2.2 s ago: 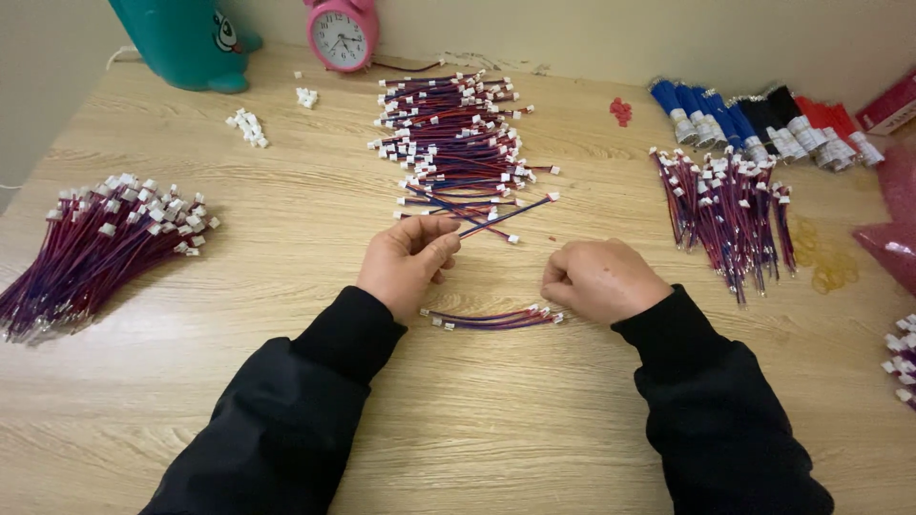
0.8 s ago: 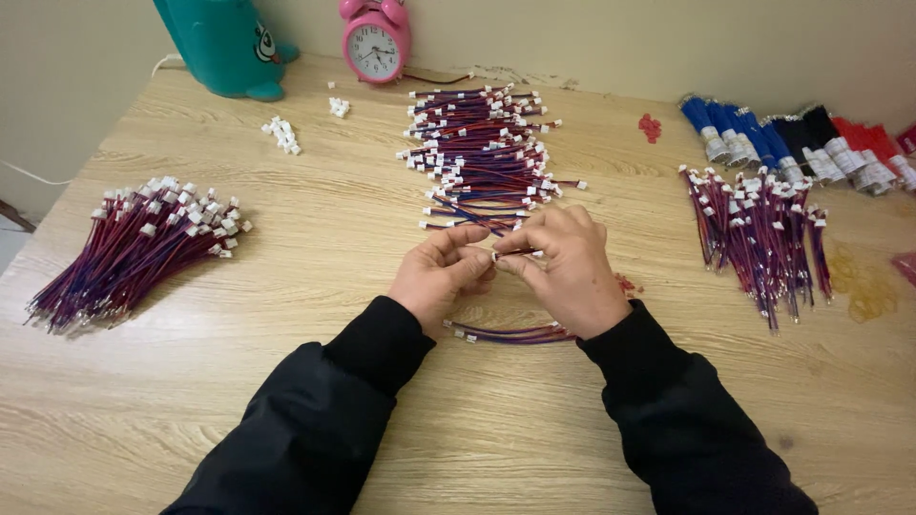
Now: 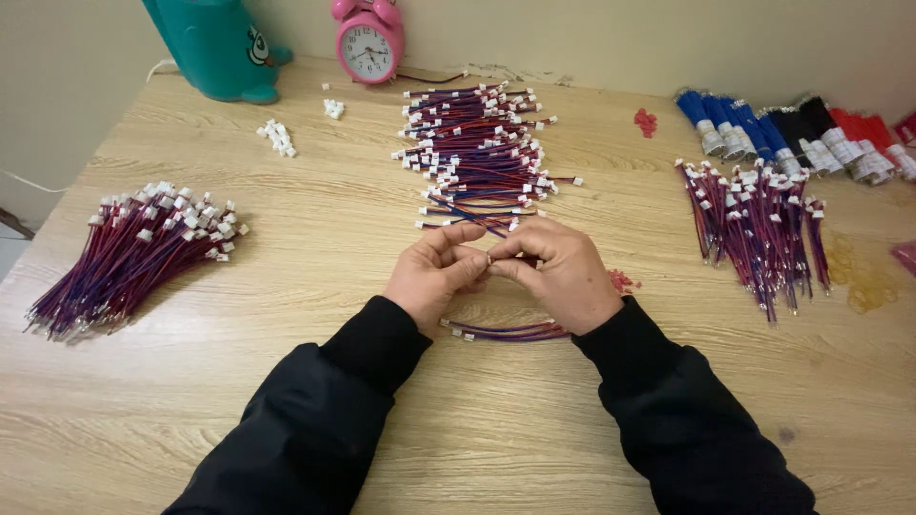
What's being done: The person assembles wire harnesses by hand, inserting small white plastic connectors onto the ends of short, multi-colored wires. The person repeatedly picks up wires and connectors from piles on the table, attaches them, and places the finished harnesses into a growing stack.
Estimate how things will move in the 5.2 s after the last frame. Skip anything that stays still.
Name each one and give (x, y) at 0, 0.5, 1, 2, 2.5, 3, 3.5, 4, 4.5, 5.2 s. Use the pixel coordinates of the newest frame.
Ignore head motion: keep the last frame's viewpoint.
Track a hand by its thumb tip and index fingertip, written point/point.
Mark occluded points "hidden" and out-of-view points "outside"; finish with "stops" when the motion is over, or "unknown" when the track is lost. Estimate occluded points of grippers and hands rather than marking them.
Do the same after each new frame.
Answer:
red and blue wire with white connectors: (527, 257) (527, 258) (527, 255) (527, 255) (526, 256) (527, 257) (529, 261) (504, 316) stops
left hand: (485, 260)/(480, 231) (485, 263)/(483, 230) (485, 257)/(483, 229) (485, 255)/(483, 225) (483, 254)/(479, 225) (483, 258)/(478, 230) (487, 258)/(488, 231) (424, 229)/(425, 210) (436, 228)/(438, 218) (441, 210)/(442, 203)
right hand: (487, 264)/(486, 252) (492, 262)/(491, 256) (494, 256)/(489, 251) (492, 255)/(487, 249) (492, 257)/(487, 249) (491, 257)/(485, 250) (501, 268)/(490, 256) (475, 304)/(468, 299) (595, 248)/(594, 239) (580, 236)/(586, 234)

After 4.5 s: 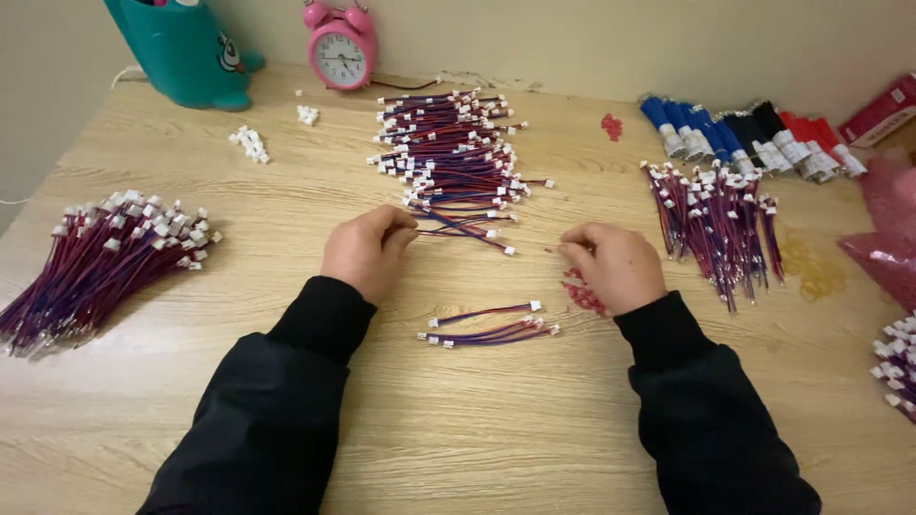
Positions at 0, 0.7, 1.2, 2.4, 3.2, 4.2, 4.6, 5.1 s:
red and blue wire with white connectors: (444, 232) (430, 219) (447, 216) (482, 247) (496, 253) (498, 265) stops
left hand: (412, 231)/(414, 222) (416, 213)/(417, 206) (404, 202)/(407, 191) (451, 246)/(447, 231) (459, 250)/(452, 231) (458, 254)/(450, 233) (463, 258)/(459, 239) (464, 258)/(458, 234)
right hand: (567, 247)/(566, 238) (552, 235)/(558, 234) (508, 256)/(502, 239) (477, 261)/(474, 241) (464, 257)/(461, 244) (468, 263)/(461, 253) stops

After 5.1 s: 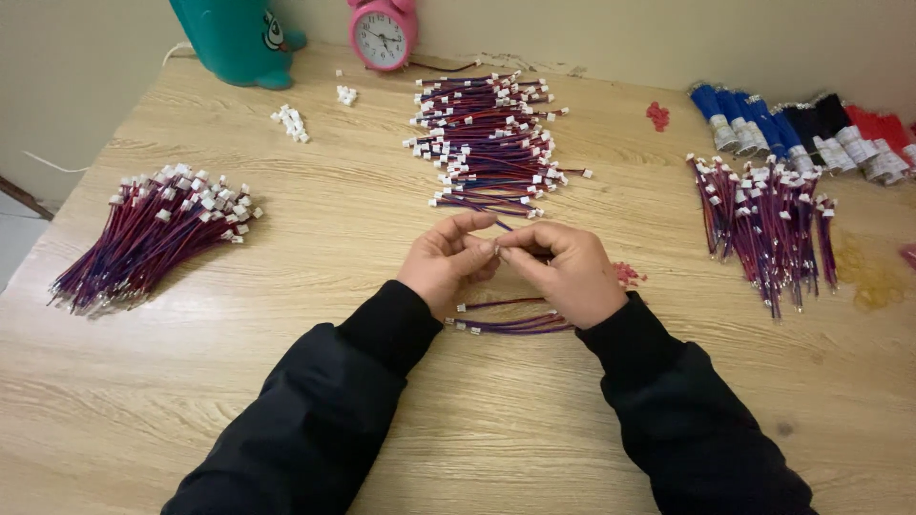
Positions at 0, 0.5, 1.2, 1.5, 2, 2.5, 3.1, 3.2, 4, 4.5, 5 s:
red and blue wire with white connectors: (534, 252) (539, 256) (546, 263) (544, 264) (537, 271) (513, 310) (525, 333) (525, 333) hidden hidden hidden
red and blue wire with white connectors: (482, 206) (482, 206) (482, 206) (482, 206) (482, 206) (486, 206) (459, 170) (457, 168) (551, 218) (521, 224) (520, 228)
left hand: (496, 245)/(491, 221) (499, 246)/(496, 221) (451, 209)/(451, 196) (496, 247)/(495, 246) (492, 245)/(492, 248) (446, 206)/(436, 188) (442, 158)/(432, 157) (436, 145)/(425, 151) (501, 220)/(495, 214) (498, 225)/(501, 216) (497, 227)/(500, 218)
right hand: (505, 252)/(498, 240) (512, 256)/(503, 241) (517, 255)/(510, 240) (516, 259)/(507, 247) (509, 266)/(503, 254) (500, 318)/(491, 310) (607, 288)/(607, 277) (610, 297)/(606, 284) (585, 280)/(583, 277) (533, 232)/(540, 232) (525, 237)/(525, 223)

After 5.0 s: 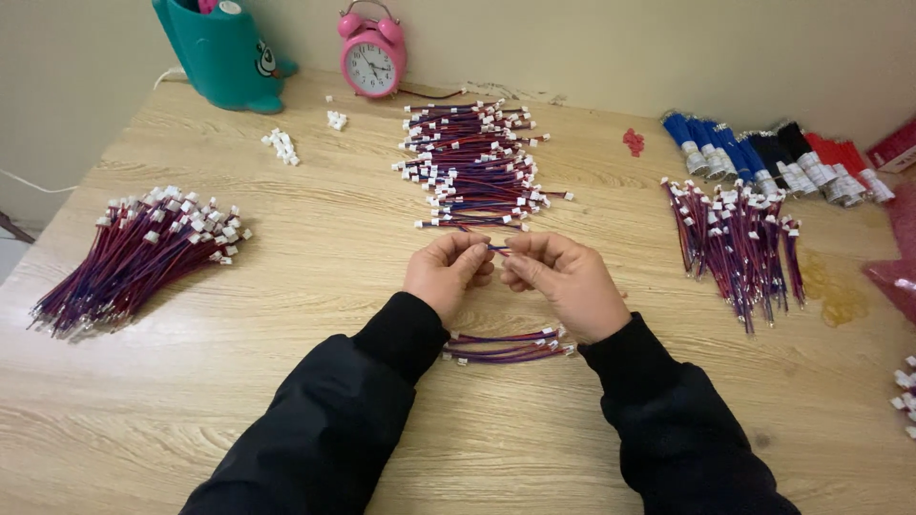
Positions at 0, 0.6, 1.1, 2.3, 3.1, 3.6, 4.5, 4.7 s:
red and blue wire with white connectors: (504, 249) (501, 251) (510, 253) (524, 260) (528, 261) (529, 261) (532, 263) (534, 266)
right hand: (509, 259)/(509, 244) (515, 253)/(510, 245) (504, 259)/(502, 248) stops

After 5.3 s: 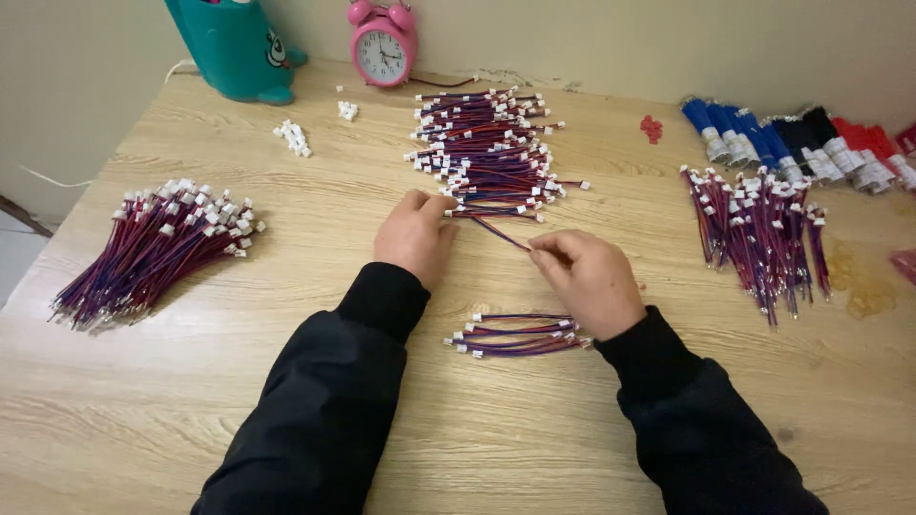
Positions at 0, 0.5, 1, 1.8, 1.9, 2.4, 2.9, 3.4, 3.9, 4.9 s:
red and blue wire with white connectors: (498, 233) (497, 239) (536, 226) (565, 248) (561, 246) (547, 218) (548, 230) (515, 232) (517, 236) (540, 243)
red and blue wire with white connectors: (491, 213) (469, 244) hidden hidden hidden hidden hidden hidden hidden hidden
left hand: (451, 227)/(453, 204) (450, 214)/(444, 207) (503, 273)/(494, 235) (523, 247)/(521, 231) (521, 240)/(518, 224) (498, 233)/(497, 226) (496, 233)/(496, 225) (497, 233)/(499, 222) (497, 232)/(499, 226) (497, 236)/(490, 219)
right hand: (537, 255)/(532, 246) (527, 251)/(537, 250) (561, 247)/(563, 242) (613, 261)/(601, 264) (612, 257)/(601, 259) (592, 287)/(599, 281) (588, 272)/(598, 272) (534, 245)/(526, 235) (516, 233)/(509, 223) (506, 235)/(502, 228)

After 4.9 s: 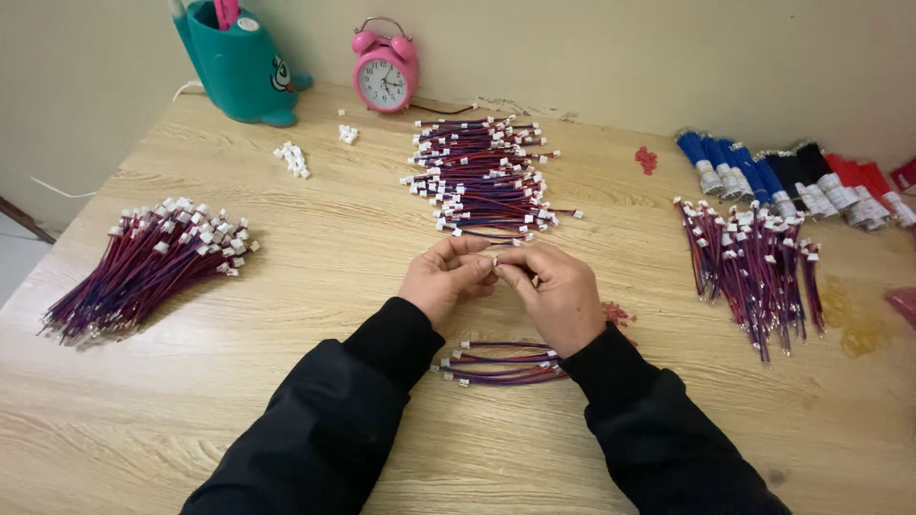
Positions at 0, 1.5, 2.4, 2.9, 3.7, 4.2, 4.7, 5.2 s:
red and blue wire with white connectors: (531, 272) (535, 276) (509, 343) stops
red and blue wire with white connectors: (487, 236) (487, 236) (474, 245) (481, 235) (538, 271) (534, 263) (510, 263) (545, 266)
left hand: (489, 263)/(483, 245) (493, 267)/(489, 244) (442, 283)/(421, 258) (427, 237)/(421, 229) (497, 276)/(498, 266) (492, 265)/(493, 257) (492, 266)/(489, 244) (492, 267)/(492, 243)
right hand: (495, 265)/(492, 258) (506, 272)/(498, 261) (499, 301)/(488, 298) (578, 281)/(572, 270) (585, 305)/(595, 309) (597, 283)/(596, 261) (510, 259)/(506, 249) (502, 267)/(499, 264)

